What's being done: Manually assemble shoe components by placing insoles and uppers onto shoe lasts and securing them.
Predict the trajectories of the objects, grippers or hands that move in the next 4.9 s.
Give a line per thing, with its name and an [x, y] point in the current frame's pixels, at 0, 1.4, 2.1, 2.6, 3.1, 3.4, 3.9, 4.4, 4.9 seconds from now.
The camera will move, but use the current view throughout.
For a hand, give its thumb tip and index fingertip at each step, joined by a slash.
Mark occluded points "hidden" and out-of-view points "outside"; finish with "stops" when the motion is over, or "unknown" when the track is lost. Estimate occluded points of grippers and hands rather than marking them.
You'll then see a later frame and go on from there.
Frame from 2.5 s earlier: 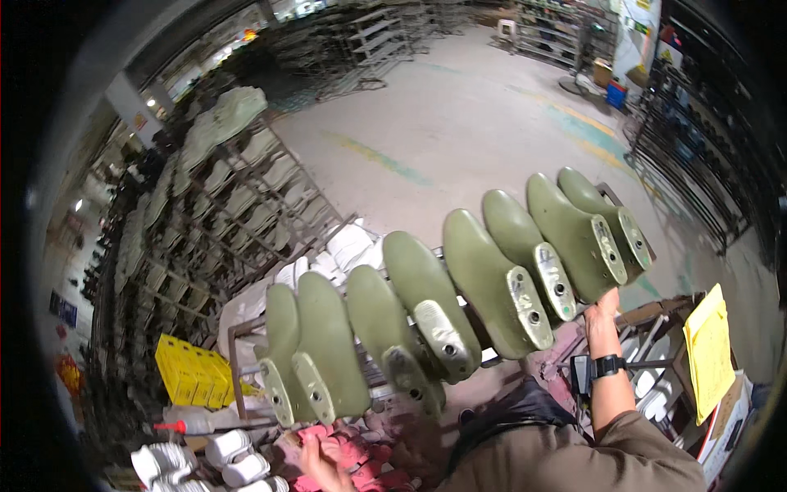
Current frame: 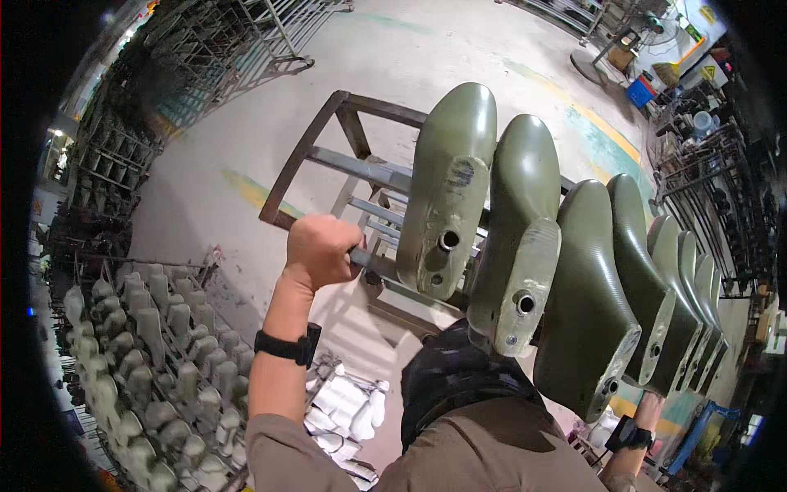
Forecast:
green shoe last: [448, 191] [166, 105] [123, 152] [100, 204] [80, 260] [76, 297] [72, 344] [73, 377] [79, 397]
wheeled metal rack loaded with green shoe lasts: [541, 271] [186, 94] [135, 140] [110, 194] [86, 250] [82, 288] [74, 332] [74, 370] [79, 390]
left hand: [348, 251]/[346, 252] [125, 155]/[125, 151] [96, 194]/[97, 192] [86, 237]/[84, 236] [71, 290]/[70, 289] [70, 321]/[69, 320] [72, 363]/[72, 361] [77, 393]/[77, 392] [82, 413]/[82, 412]
right hand: [639, 391]/[647, 380] [312, 26]/[322, 24] [207, 52]/[213, 52] [152, 117]/[157, 116] [109, 179]/[111, 179] [98, 220]/[100, 219] [75, 284]/[76, 284] [68, 336]/[70, 333] [73, 357]/[74, 355]

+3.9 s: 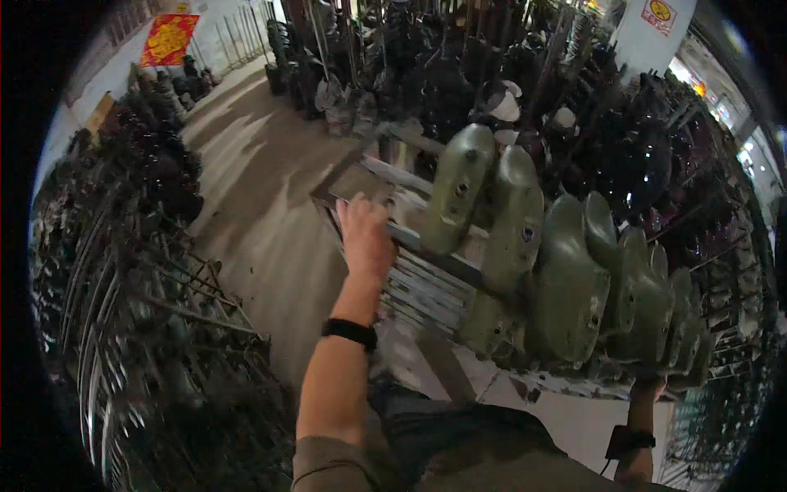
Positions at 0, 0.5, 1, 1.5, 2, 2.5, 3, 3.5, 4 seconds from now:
green shoe last: [459, 191] [293, 100] [250, 80] [222, 65] [201, 57] [191, 57] [180, 56] [180, 53] [199, 37]
wheeled metal rack loaded with green shoe lasts: [535, 283] [329, 147] [264, 100] [228, 77] [209, 63] [201, 60] [202, 55] [210, 47] [231, 32]
left hand: [384, 225]/[387, 218] [246, 128]/[248, 124] [209, 97]/[210, 96] [199, 78]/[200, 77] [191, 72]/[191, 72] [182, 71]/[183, 68] [174, 76]/[174, 73] [173, 77]/[172, 75] [196, 57]/[194, 55]
right hand: [661, 366]/[656, 357] [520, 233]/[525, 230] [375, 125]/[383, 126] [274, 82]/[279, 81] [228, 62]/[232, 61] [219, 57]/[224, 56] [219, 48]/[222, 47] [233, 32]/[233, 32] [246, 18]/[247, 19]

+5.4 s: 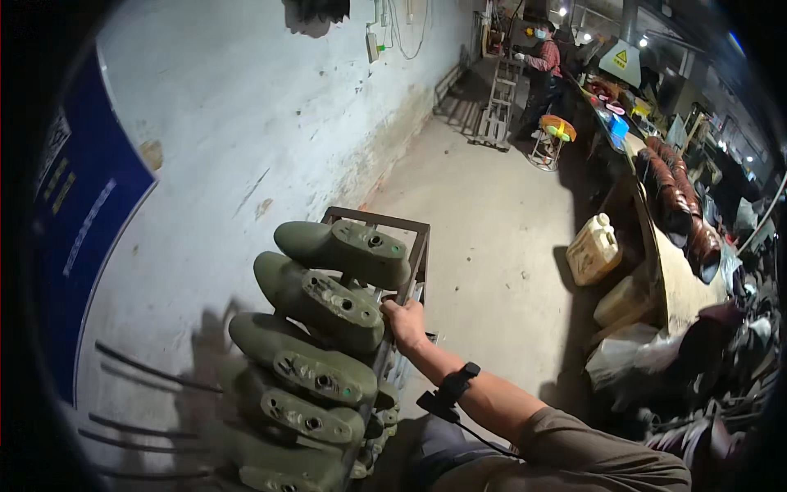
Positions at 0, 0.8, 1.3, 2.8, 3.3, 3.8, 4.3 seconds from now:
wheeled metal rack loaded with green shoe lasts: [332, 375] [397, 161] [432, 82] [478, 54] hidden hidden hidden
empty wheeled metal rack: [498, 101] [498, 101] [537, 117] [526, 136] [499, 191] [485, 315] [424, 478]
left hand: outside [341, 280]/[331, 290] [407, 147]/[394, 146] [506, 101]/[516, 99] [490, 131]/[493, 132] [488, 208]/[493, 205] [465, 325]/[474, 320]
right hand: [384, 301]/[385, 309] [465, 123]/[465, 127] [549, 117]/[556, 111] [495, 135]/[493, 133] [436, 189]/[434, 186] [372, 306]/[385, 315] [349, 439]/[359, 453]

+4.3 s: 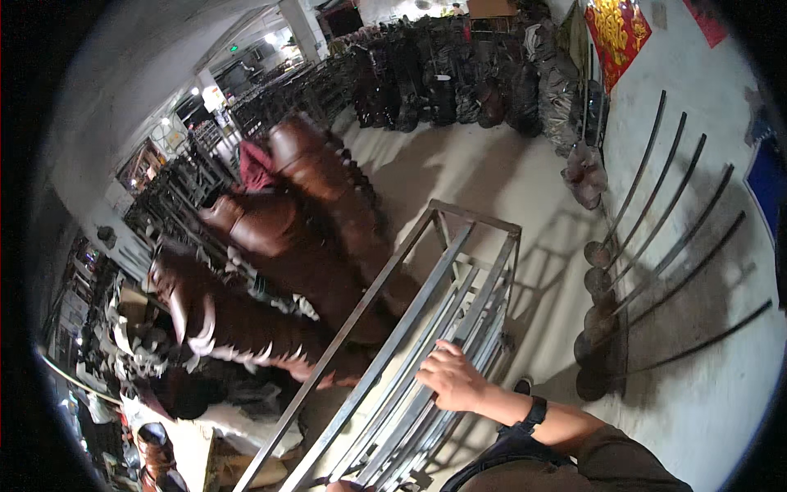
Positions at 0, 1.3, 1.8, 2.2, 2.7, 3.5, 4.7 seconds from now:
empty wheeled metal rack: [400, 357] [422, 100] [397, 84] [377, 78] [352, 84] [305, 91] [251, 108]
left hand: [371, 487]/[364, 489] [441, 129]/[435, 137] [424, 94]/[420, 101] [400, 85]/[400, 88] [374, 83]/[373, 86] [318, 92]/[319, 94] [257, 114]/[256, 118]
right hand: [439, 387]/[426, 378] [490, 38]/[487, 37] [433, 37]/[431, 38] [411, 41]/[410, 41] [376, 48]/[376, 49] [315, 68]/[315, 68] [254, 113]/[255, 114]

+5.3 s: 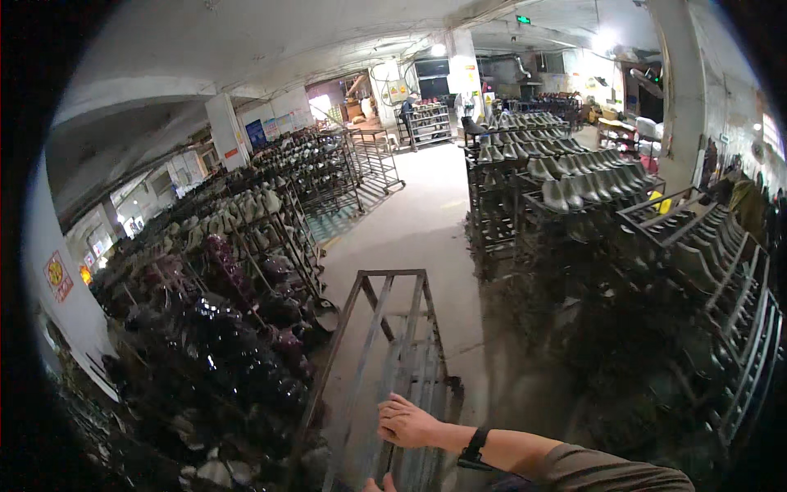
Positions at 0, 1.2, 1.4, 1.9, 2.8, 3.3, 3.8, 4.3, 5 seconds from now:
empty wheeled metal rack: [387, 381] [388, 190] [393, 177] [404, 158] [420, 138] [424, 132] [425, 127] [417, 124] [410, 122]
left hand: [388, 476]/[370, 479] [381, 218]/[372, 228] [380, 198]/[372, 206] [391, 173]/[385, 181] [411, 146]/[407, 151] [417, 137]/[413, 142] [422, 132]/[419, 136] [421, 130]/[419, 133] [415, 126]/[413, 129]
right hand: [382, 431]/[387, 429] [389, 194]/[390, 195] [392, 179]/[392, 181] [403, 158]/[403, 160] [419, 137]/[420, 139] [424, 131]/[424, 132] [425, 127]/[425, 128] [420, 125]/[419, 126] [412, 124]/[409, 124]

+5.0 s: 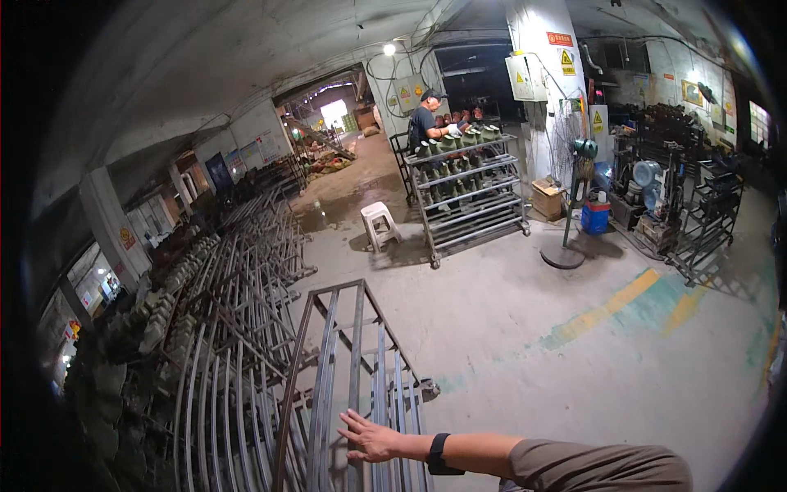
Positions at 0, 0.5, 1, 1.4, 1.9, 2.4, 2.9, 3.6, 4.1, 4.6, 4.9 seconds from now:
empty wheeled metal rack: [350, 387] [338, 340] [319, 329] [311, 324] stops
left hand: outside [330, 441]/[321, 456] [295, 389]/[289, 406] [283, 378]/[275, 397] stops
right hand: [350, 454]/[342, 427] [497, 432]/[493, 426] unknown

